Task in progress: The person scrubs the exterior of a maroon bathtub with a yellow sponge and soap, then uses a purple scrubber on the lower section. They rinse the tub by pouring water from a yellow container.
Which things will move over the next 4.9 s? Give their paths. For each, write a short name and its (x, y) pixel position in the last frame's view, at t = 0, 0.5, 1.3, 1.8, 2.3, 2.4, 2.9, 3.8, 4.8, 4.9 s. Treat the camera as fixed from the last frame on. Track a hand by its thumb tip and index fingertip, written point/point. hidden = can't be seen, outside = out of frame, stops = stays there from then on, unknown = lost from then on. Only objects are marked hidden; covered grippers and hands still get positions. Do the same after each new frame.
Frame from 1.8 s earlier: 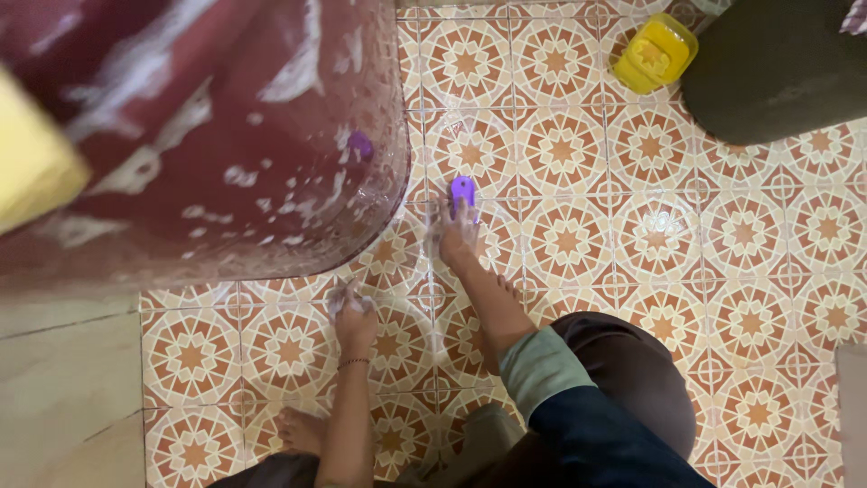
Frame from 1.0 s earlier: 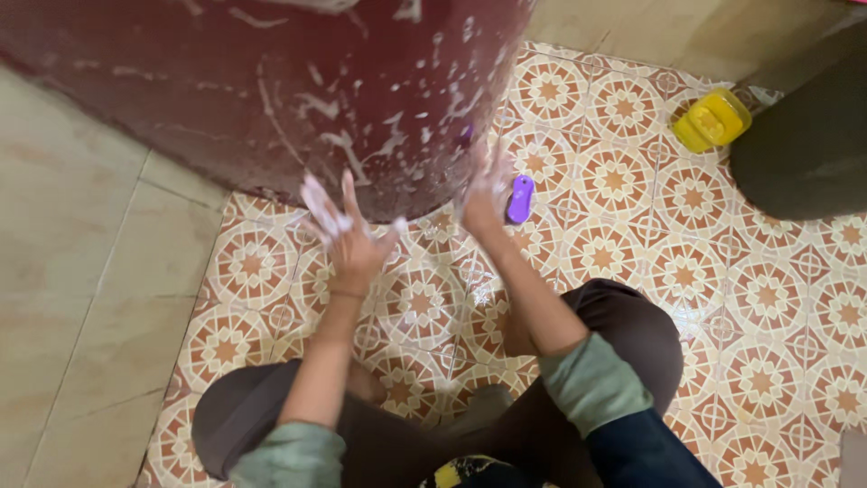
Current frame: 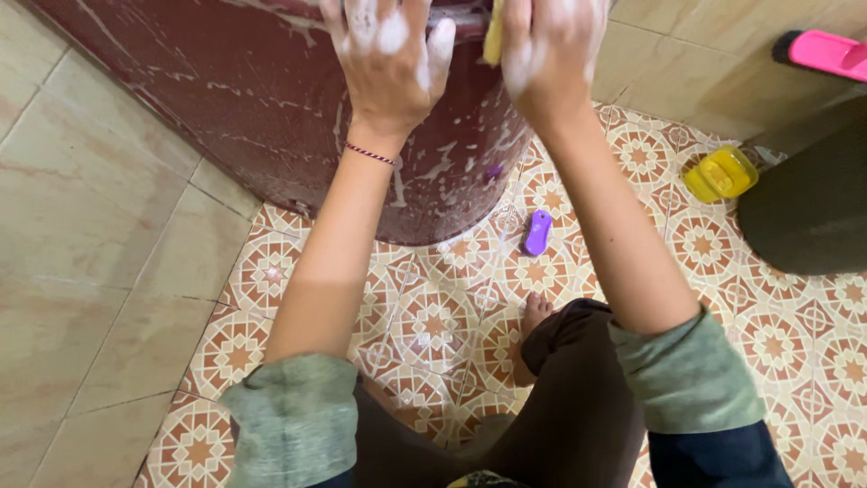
yellow sponge: (499, 30) (519, 55) (512, 90) (503, 103) (500, 103) (529, 90) (514, 100) (517, 75) (537, 67) (505, 80)
left hand: (442, 20)/outside (443, 16)/outside (435, 22)/outside (428, 27)/outside (424, 32)/outside (423, 33)/outside (419, 38)/outside (421, 44)/outside stops
right hand: (512, 10)/outside (494, 89)/(517, 45) (485, 110)/(511, 68) (479, 116)/(492, 85) (475, 109)/(484, 79) (498, 107)/(534, 69) (483, 112)/(499, 85) (489, 92)/(510, 57) (501, 95)/(531, 50) (481, 113)/(499, 61)

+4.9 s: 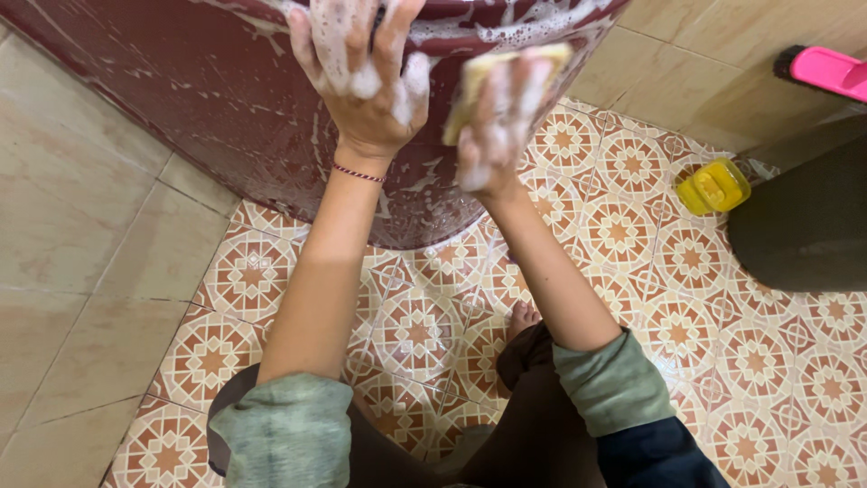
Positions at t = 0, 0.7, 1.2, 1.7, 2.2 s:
yellow sponge: (504, 81) (464, 84) (422, 84) (250, 59) (349, 107)
left hand: (416, 51)/outside (458, 110)/(489, 88) (446, 108)/(447, 79) (338, 93)/(285, 46) (397, 113)/(371, 94)
right hand: (475, 124)/(496, 71) (529, 105)/(569, 43) (509, 101)/(568, 40) (520, 108)/(575, 46) (525, 107)/(583, 46)

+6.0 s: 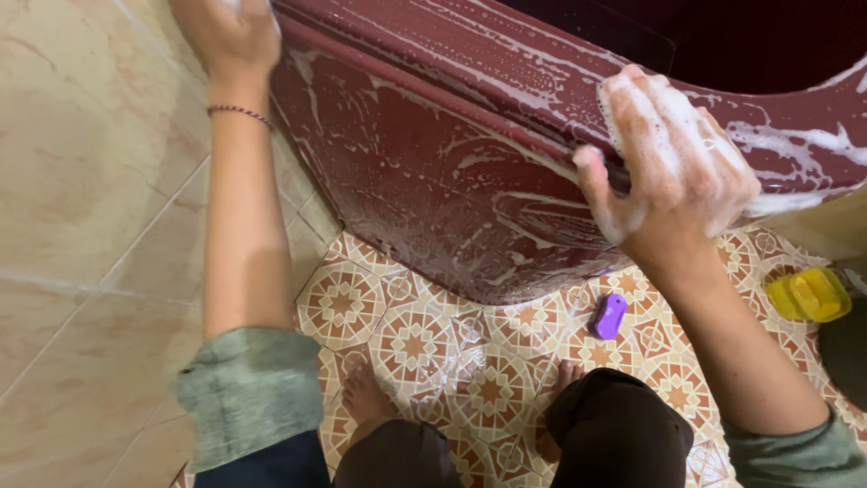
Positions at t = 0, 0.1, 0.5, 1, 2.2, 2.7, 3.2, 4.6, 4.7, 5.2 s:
yellow sponge: hidden hidden (303, 76) (297, 70) (577, 105) (619, 138) (657, 167) (759, 136) (749, 153) (744, 99)
left hand: outside outside (349, 102)/(304, 65) (349, 98)/(297, 57) (634, 172)/(667, 128) (706, 175)/(699, 160) (673, 210)/(657, 162) (647, 144)/(623, 120) (652, 149)/(630, 119) (697, 71)/(676, 35)
right hand: (583, 139)/(615, 82) (585, 139)/(615, 83) (583, 137)/(613, 83) (579, 144)/(608, 90) (667, 190)/(673, 146) (714, 211)/(747, 157) (725, 183)/(724, 165) (784, 179)/(761, 139) (770, 182)/(761, 148) (767, 94)/(758, 72)

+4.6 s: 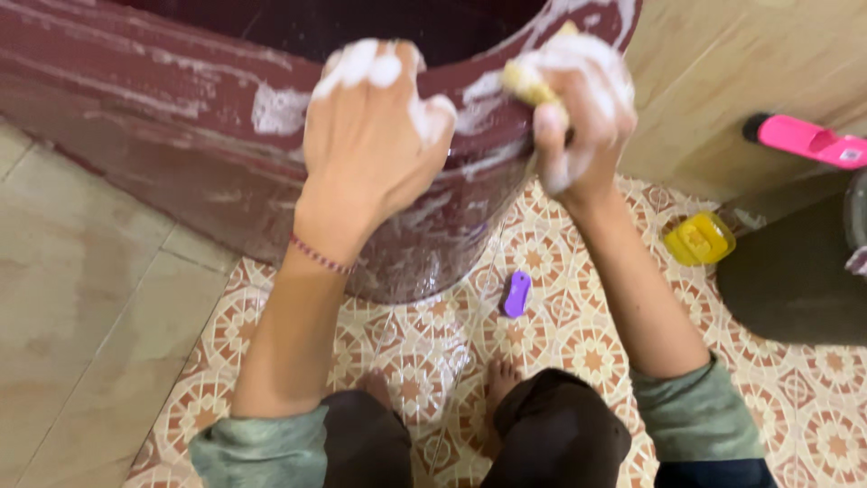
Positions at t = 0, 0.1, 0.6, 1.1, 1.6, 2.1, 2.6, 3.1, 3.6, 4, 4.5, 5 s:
yellow sponge: (542, 75) (538, 94) (535, 55) (607, 9) (846, 29) outside outside outside outside outside stops
left hand: (431, 93)/(410, 74) (434, 97)/(413, 72) (466, 21)/outside (541, 14)/outside (634, 170)/(550, 36) (568, 223)/(464, 156) (768, 186)/(693, 92) outside outside/(804, 259) outside/(826, 308) (729, 389)/(685, 346) (637, 410)/(603, 385)
right hand: (541, 106)/(532, 75) (530, 110)/(533, 84) (534, 35)/(530, 17) (690, 34)/outside outside outside outside outside outside outside (776, 332)/(761, 316) (681, 279)/(671, 291)

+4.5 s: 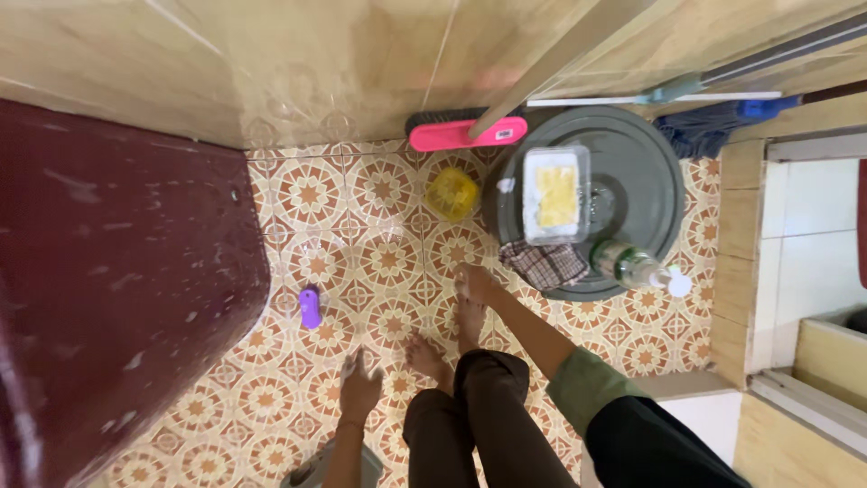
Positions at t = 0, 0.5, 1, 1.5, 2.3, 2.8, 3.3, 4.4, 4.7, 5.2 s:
yellow plastic water dipper: (452, 194) (452, 194) (428, 195) (394, 310) (266, 358) outside outside outside outside outside
left hand: (382, 366)/(361, 339) (382, 351)/(365, 336) (373, 357)/(354, 347) (372, 363)/(349, 349) (274, 435)/(252, 397) (126, 343)/(133, 332) (43, 276)/(38, 278) outside outside/(4, 251) outside
right hand: (450, 285)/(448, 268) (444, 199)/(446, 206) (424, 207)/(427, 216) (379, 341)/(399, 305) (299, 382)/(293, 375) (40, 354)/(48, 355) outside outside outside outside

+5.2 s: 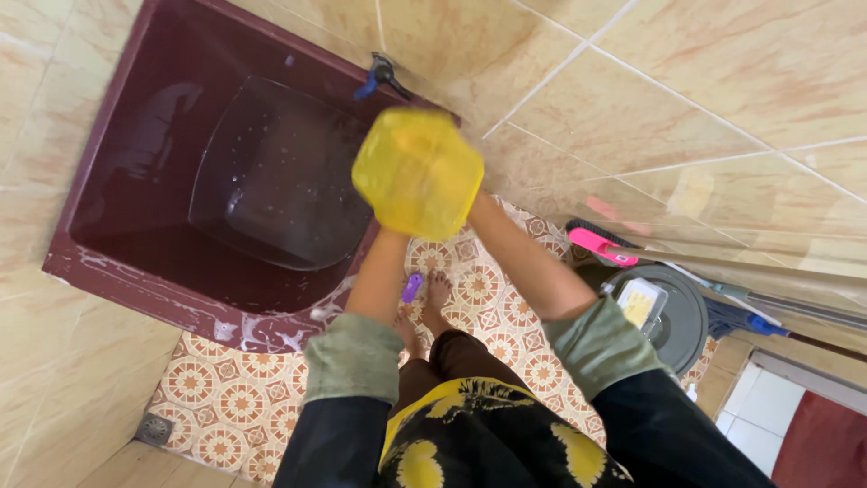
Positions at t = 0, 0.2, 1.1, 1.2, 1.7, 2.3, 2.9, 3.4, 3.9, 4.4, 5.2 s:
yellow plastic water dipper: (417, 174) (405, 219) (321, 225) (319, 243) (345, 197) (290, 258) (306, 252) (490, 224) (508, 215) (514, 205) (502, 252)
left hand: (435, 167)/(434, 150) (426, 219)/(425, 203) (289, 334)/(287, 332) (283, 333)/(282, 336) (262, 358)/(257, 366) (271, 362)/(269, 370) (274, 348)/(268, 341) (441, 243)/(446, 211) (460, 204)/(459, 169) (446, 241)/(443, 206) (443, 270)/(450, 236)
right hand: (410, 157)/(401, 148) (396, 202)/(388, 193) (361, 237)/(355, 186) (357, 246)/(351, 203) (369, 216)/(362, 175) (308, 263)/(308, 269) (349, 249)/(338, 249) (531, 229)/(519, 215) (549, 214)/(534, 190) (552, 201)/(540, 184) (537, 245)/(522, 222)

